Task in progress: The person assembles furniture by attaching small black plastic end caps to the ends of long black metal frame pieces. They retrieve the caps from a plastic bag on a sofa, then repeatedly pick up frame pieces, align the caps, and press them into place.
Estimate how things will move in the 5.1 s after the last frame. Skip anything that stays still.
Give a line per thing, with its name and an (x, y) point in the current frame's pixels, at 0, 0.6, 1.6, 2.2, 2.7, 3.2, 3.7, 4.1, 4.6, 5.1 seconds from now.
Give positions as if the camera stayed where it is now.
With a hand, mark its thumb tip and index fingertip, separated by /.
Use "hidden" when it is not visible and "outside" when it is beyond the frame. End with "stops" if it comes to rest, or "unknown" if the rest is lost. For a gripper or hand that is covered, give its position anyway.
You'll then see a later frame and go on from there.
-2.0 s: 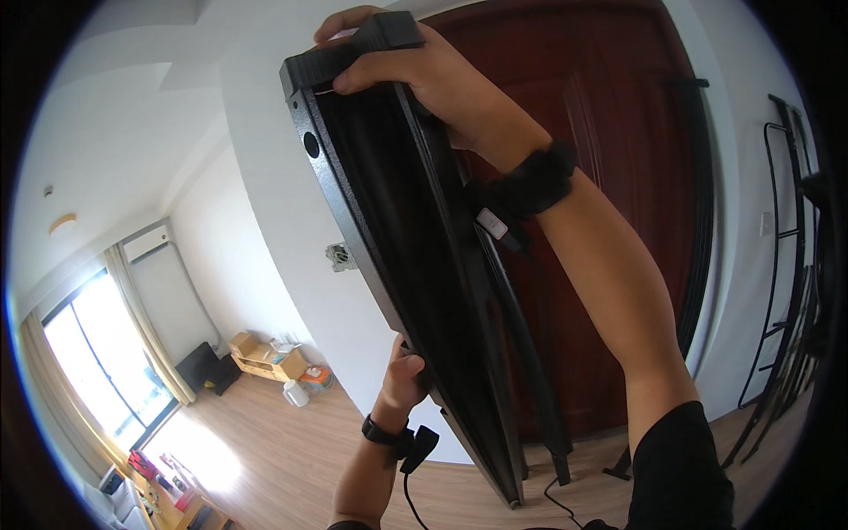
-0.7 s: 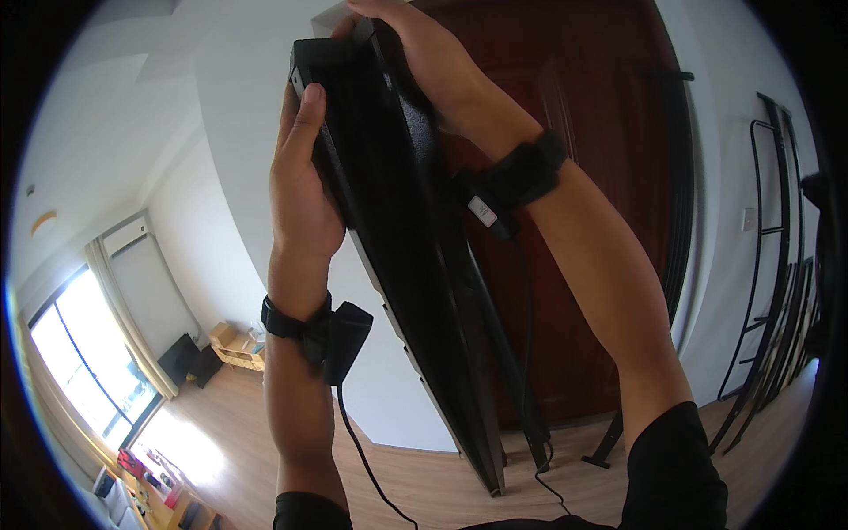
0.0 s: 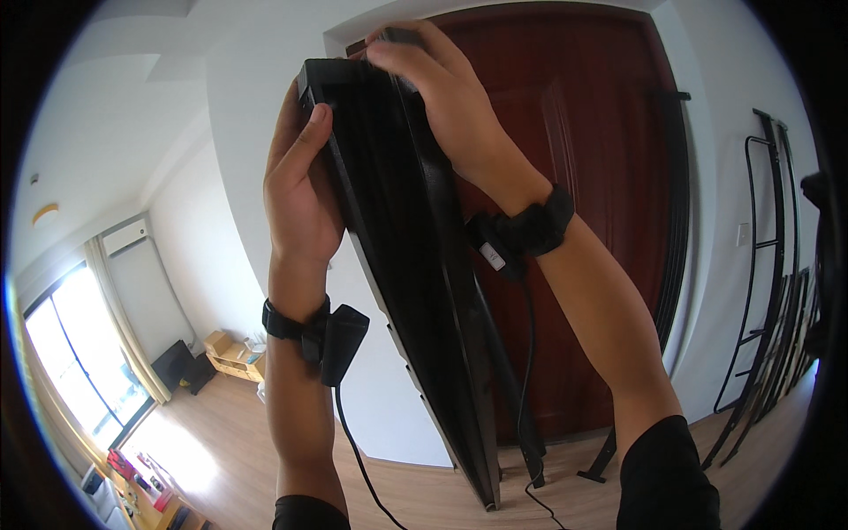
long black metal frame post: (416, 276) (441, 273) (433, 276) (430, 275) (425, 277) (422, 277) (423, 279) (431, 280) (428, 280) (424, 283)
black plastic end cap: (355, 64) (378, 50) (374, 59) (373, 60) (365, 64) (361, 61) (362, 64) (367, 67) (364, 66) (358, 68)
left hand: (313, 104)/(323, 69) (347, 81)/(346, 56) (359, 78)/(356, 71) (358, 84)/(351, 71) (351, 89)/(348, 77) (347, 90)/(341, 71) (344, 87)/(337, 77) (348, 94)/(344, 82) (350, 89)/(327, 58) (337, 76)/(328, 63)
right hand: (376, 53)/(369, 50) (396, 69)/(397, 37) (392, 74)/(397, 44) (393, 80)/(407, 60) (382, 85)/(404, 60) (379, 84)/(399, 61) (380, 82)/(394, 69) (392, 86)/(405, 70) (377, 80)/(405, 59) (376, 68)/(410, 70)

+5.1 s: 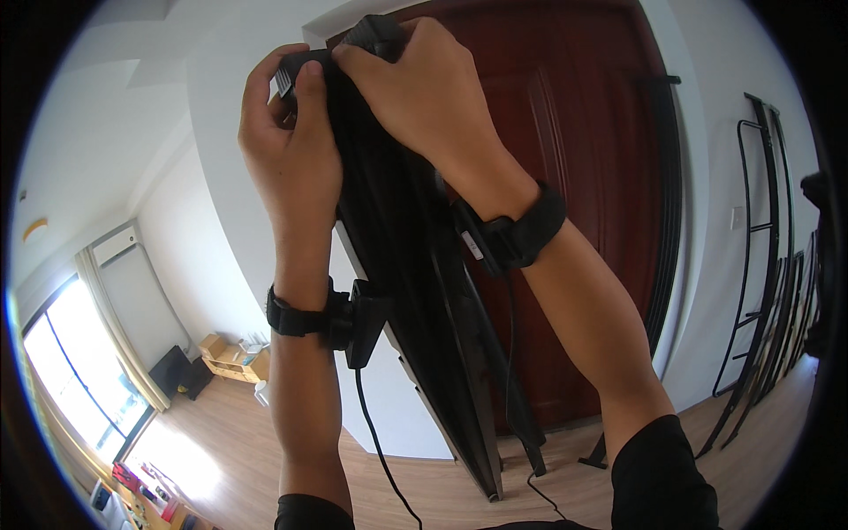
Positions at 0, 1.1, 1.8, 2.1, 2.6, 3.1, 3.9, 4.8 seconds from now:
long black metal frame post: (413, 276) (446, 288) (452, 287) (452, 289) (447, 292) (457, 297) (449, 288) (410, 273)
black plastic end cap: (337, 56) (387, 46) (391, 43) (390, 44) (379, 46) (394, 48) (387, 60) (352, 69)
left hand: (314, 65)/(306, 53) (377, 66)/(363, 44) (379, 61)/(367, 40) (379, 59)/(366, 40) (376, 60)/(353, 41) (393, 62)/(369, 37) (387, 82)/(364, 48) (297, 66)/(325, 80)
right hand: (356, 54)/(391, 57) (399, 44)/(411, 60) (405, 46)/(424, 66) (407, 48)/(421, 65) (397, 52)/(415, 68) (409, 55)/(433, 24) (398, 65)/(423, 41) (379, 34)/(372, 51)

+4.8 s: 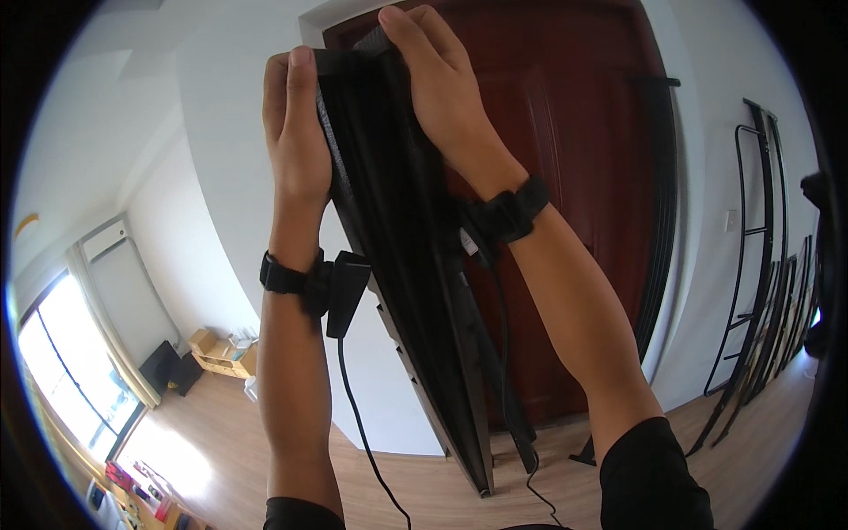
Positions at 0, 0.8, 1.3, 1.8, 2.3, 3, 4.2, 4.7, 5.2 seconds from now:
long black metal frame post: (411, 272) (426, 273) (422, 258) (405, 258) (412, 267) (427, 290) (266, 428) (262, 522) outside
black plastic end cap: (355, 56) (373, 37) (372, 62) (359, 67) (361, 61) (378, 74) hidden hidden hidden
left hand: (297, 50)/(325, 67) (349, 53)/(351, 30) (367, 101)/(352, 56) (354, 97)/(342, 57) (356, 98)/(346, 51) (377, 101)/(360, 59) (80, 249)/(73, 210) unknown
right hand: (386, 19)/(376, 38) (404, 13)/(397, 25) (383, 74)/(392, 50) (388, 33)/(383, 57) (402, 26)/(383, 43) (426, 100)/(437, 51) (439, 463)/(416, 476) (434, 478)/(415, 493) (428, 491)/(413, 504)

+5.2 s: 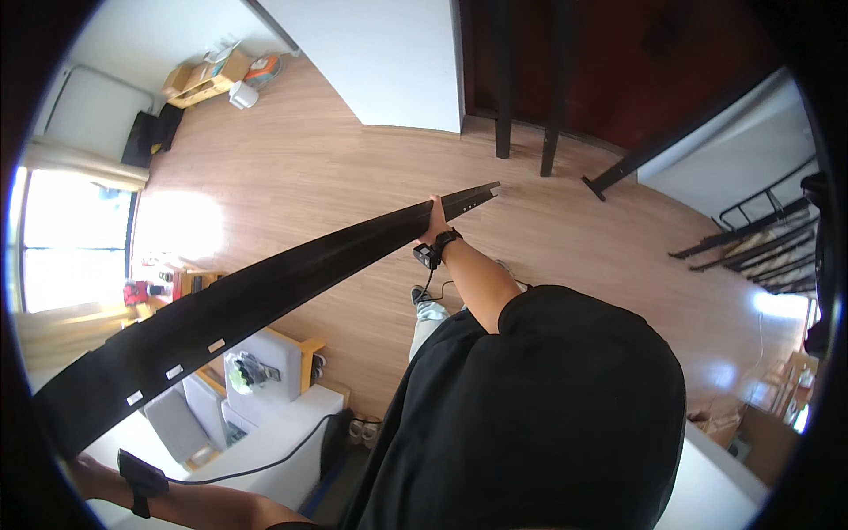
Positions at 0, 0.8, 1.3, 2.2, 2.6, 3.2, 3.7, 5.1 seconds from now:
long black metal frame post: (272, 289) (307, 212) (332, 204) (335, 216) (297, 229) (117, 163) (151, 69) outside
black plastic end cap: hidden (131, 204) (180, 201) (221, 257) (224, 296) hidden hidden (283, 136)
right hand: (433, 193)/(414, 207) (479, 207)/(468, 229) (531, 205)/(525, 198) (489, 189)/(488, 148) (281, 234)/(286, 127) (250, 197)/(237, 160) (276, 117)/(263, 91) (368, 134)/(367, 125)

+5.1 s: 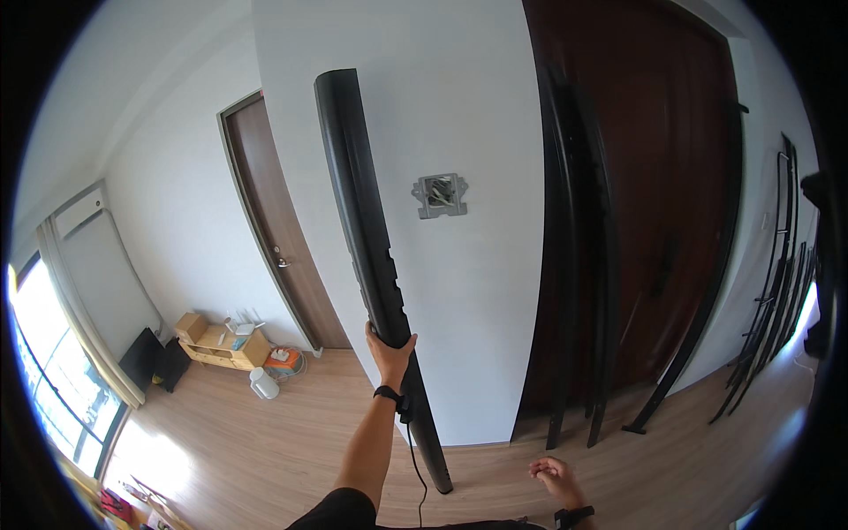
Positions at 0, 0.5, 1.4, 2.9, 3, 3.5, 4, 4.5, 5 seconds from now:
long black metal frame post: (384, 298) (388, 294) (388, 305) (492, 346) stops
left hand: (414, 337)/(369, 320) (419, 327)/(372, 316) (414, 343)/(365, 322) outside outside outside outside outside outside
right hand: (538, 474)/(532, 466) (543, 473)/(537, 467) (544, 470)/(537, 466) (422, 517)/(423, 518) (418, 524)/(420, 525) outside outside outside outside

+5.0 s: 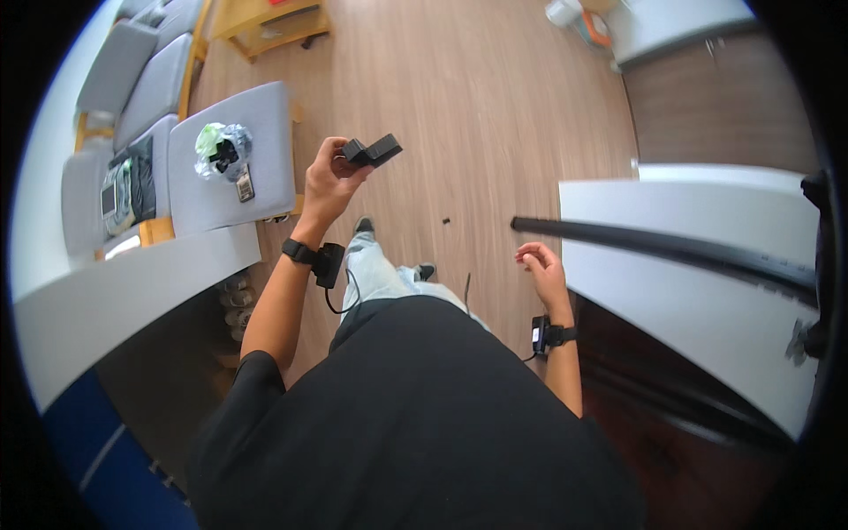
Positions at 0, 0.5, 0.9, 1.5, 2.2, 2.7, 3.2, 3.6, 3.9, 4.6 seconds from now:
long black metal frame post: (669, 246) (669, 246) (669, 246) (669, 246) (694, 227) (720, 182) (744, 196) (746, 193) (753, 196) (748, 185)
black plastic end cap: (370, 152) (498, 181) (552, 207) (676, 253) (709, 338) (759, 424) hidden hidden hidden hidden
left hand: (368, 167)/(353, 145) (484, 184)/(501, 163) (542, 201)/(560, 194) (667, 242)/(685, 240) (780, 283)/(811, 253) (783, 271)/(801, 256) (784, 266)/(796, 280) (818, 271)/(813, 268) unknown
right hand: (525, 255)/(520, 250) (551, 288)/(548, 285) (570, 290)/(574, 284) (672, 261)/(684, 250) (705, 338)/(717, 342) (755, 427)/(765, 429) unknown

